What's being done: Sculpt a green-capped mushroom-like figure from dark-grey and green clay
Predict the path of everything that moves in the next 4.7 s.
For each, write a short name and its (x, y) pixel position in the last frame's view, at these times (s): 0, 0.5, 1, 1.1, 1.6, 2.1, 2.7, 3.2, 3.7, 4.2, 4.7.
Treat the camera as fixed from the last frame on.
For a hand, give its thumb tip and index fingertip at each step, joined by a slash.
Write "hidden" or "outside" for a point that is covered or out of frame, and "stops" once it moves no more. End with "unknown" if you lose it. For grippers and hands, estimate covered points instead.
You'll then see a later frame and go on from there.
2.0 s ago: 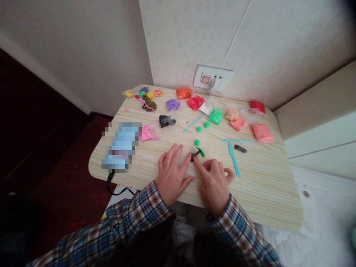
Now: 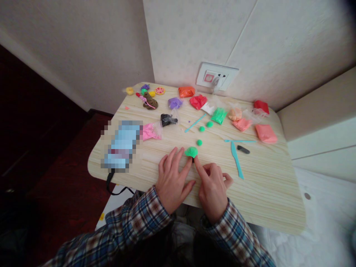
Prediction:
left hand: (194, 180)/(193, 158) (194, 180)/(193, 157) (192, 178)/(193, 157) (193, 178)/(194, 157) (194, 177)/(194, 157) (192, 173)/(191, 154) (191, 172)/(192, 157) (187, 171)/(193, 156) (192, 179)/(194, 160) (191, 176)/(193, 159) (179, 168)/(185, 153)
right hand: (206, 181)/(194, 154) (208, 181)/(197, 155) (209, 181)/(198, 158) (207, 179)/(196, 158) (207, 177)/(196, 158) (205, 182)/(194, 157) (195, 157)/(196, 153) (196, 156)/(196, 154) (210, 167)/(195, 157) (213, 164)/(195, 153) (196, 153)/(197, 153)

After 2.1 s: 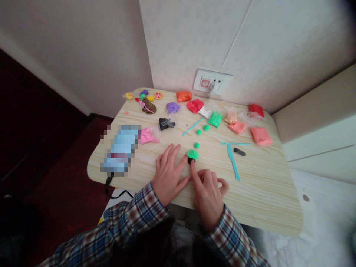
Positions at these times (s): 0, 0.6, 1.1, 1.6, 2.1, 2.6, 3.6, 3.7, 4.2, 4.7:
green-capped clay mushroom figure: (192, 156) (192, 155) (191, 157) (193, 157) (190, 157) (193, 153) (199, 167) (198, 165) (201, 160) (201, 160)
left hand: (190, 176)/(189, 157) (189, 174)/(189, 160) (185, 173)/(190, 159) (190, 182)/(192, 162) (189, 179)/(191, 161) (177, 170)/(183, 155) (191, 181)/(194, 161) (190, 179)/(193, 162) (192, 180)/(197, 165) (193, 181)/(197, 164)
right hand: (203, 184)/(191, 160) (193, 159)/(194, 156) (194, 158)/(193, 157) (208, 169)/(193, 160) (210, 167)/(193, 156) (193, 156)/(194, 156) (203, 164)/(199, 161) (203, 164)/(199, 162) (202, 160)/(201, 160) (208, 166)/(206, 159)

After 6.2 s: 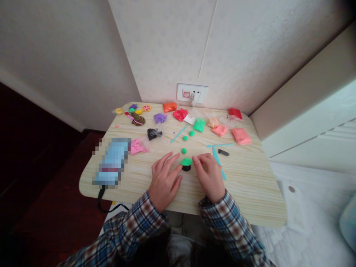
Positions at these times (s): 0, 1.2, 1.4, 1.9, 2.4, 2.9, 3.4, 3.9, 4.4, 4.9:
left hand: (179, 175)/(184, 168) (188, 188)/(187, 170) (189, 189)/(186, 170) (188, 195)/(184, 173) (180, 185)/(181, 171) (180, 187)/(180, 172) (183, 188)/(182, 173) (181, 181)/(179, 166) (187, 177)/(189, 166) (184, 172)/(188, 163)
right hand: (193, 158)/(191, 165) (202, 186)/(189, 167) (201, 186)/(188, 168) (198, 190)/(188, 170) (186, 165)/(191, 163) (190, 169)/(187, 162) (200, 183)/(184, 169) (202, 185)/(186, 170) (202, 189)/(186, 171) (201, 187)/(187, 168)

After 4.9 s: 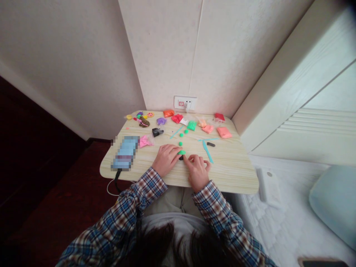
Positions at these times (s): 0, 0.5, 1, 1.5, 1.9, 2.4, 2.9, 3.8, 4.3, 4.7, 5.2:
dark-grey clay strip: (211, 144) (211, 144) (206, 146) (182, 163) (184, 161) (183, 161) (183, 162) (184, 160) hidden hidden hidden
left hand: (181, 156)/(184, 150) (180, 156)/(184, 148) (169, 157)/(170, 151) (180, 163)/(180, 162) (179, 165)/(179, 162) (184, 171)/(181, 160) stops
right hand: (195, 170)/(183, 156) (199, 166)/(191, 151) (204, 149)/(205, 147) (184, 163)/(183, 163) (185, 161)/(184, 163) (185, 161)/(183, 163) (191, 173)/(184, 161) (189, 172)/(183, 160) (192, 171)/(186, 159) (197, 172)/(188, 158) (195, 170)/(187, 158)

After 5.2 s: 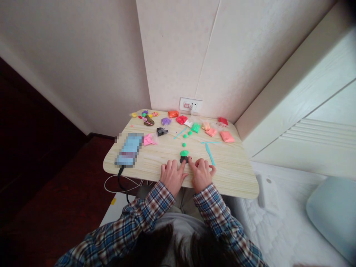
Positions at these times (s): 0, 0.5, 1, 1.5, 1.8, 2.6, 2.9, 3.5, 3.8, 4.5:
left hand: (186, 174)/(185, 161) (183, 173)/(180, 160) (184, 173)/(182, 161) (188, 173)/(189, 160) (189, 174)/(189, 160) (184, 173)/(183, 161) (181, 172)/(182, 159) (185, 167)/(180, 155) (185, 159)/(181, 155) (182, 158)/(178, 151)
right hand: (197, 172)/(189, 159) (197, 170)/(187, 157) (200, 171)/(188, 156) (199, 172)/(192, 158) (199, 170)/(189, 156) (200, 165)/(186, 155) (203, 164)/(187, 153) (200, 165)/(188, 155) (201, 169)/(189, 157) (198, 170)/(187, 158)

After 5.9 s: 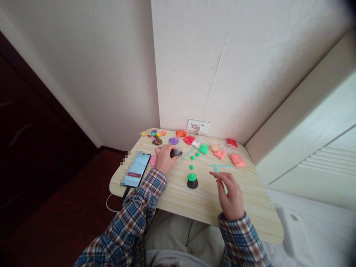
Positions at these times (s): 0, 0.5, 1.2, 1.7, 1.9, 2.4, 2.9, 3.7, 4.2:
plastic bag of dark-grey clay: (176, 154) (194, 168) (203, 166) (202, 167) (202, 167) (202, 168) (204, 166) (198, 171) (194, 178)
left hand: (177, 155)/(176, 151) (195, 167)/(201, 166) (203, 173)/(205, 166) (198, 172)/(201, 170) (199, 175)/(199, 171) (197, 174)/(198, 175) (201, 176)/(201, 173) (190, 166)/(189, 172) (199, 186)/(206, 170)
right hand: (219, 179)/(210, 174) (205, 172)/(204, 176) (200, 174)/(204, 182) (196, 177)/(201, 184) (198, 176)/(199, 182) (197, 177)/(198, 185) (200, 177)/(193, 180) (197, 183)/(192, 193) (200, 181)/(200, 194)

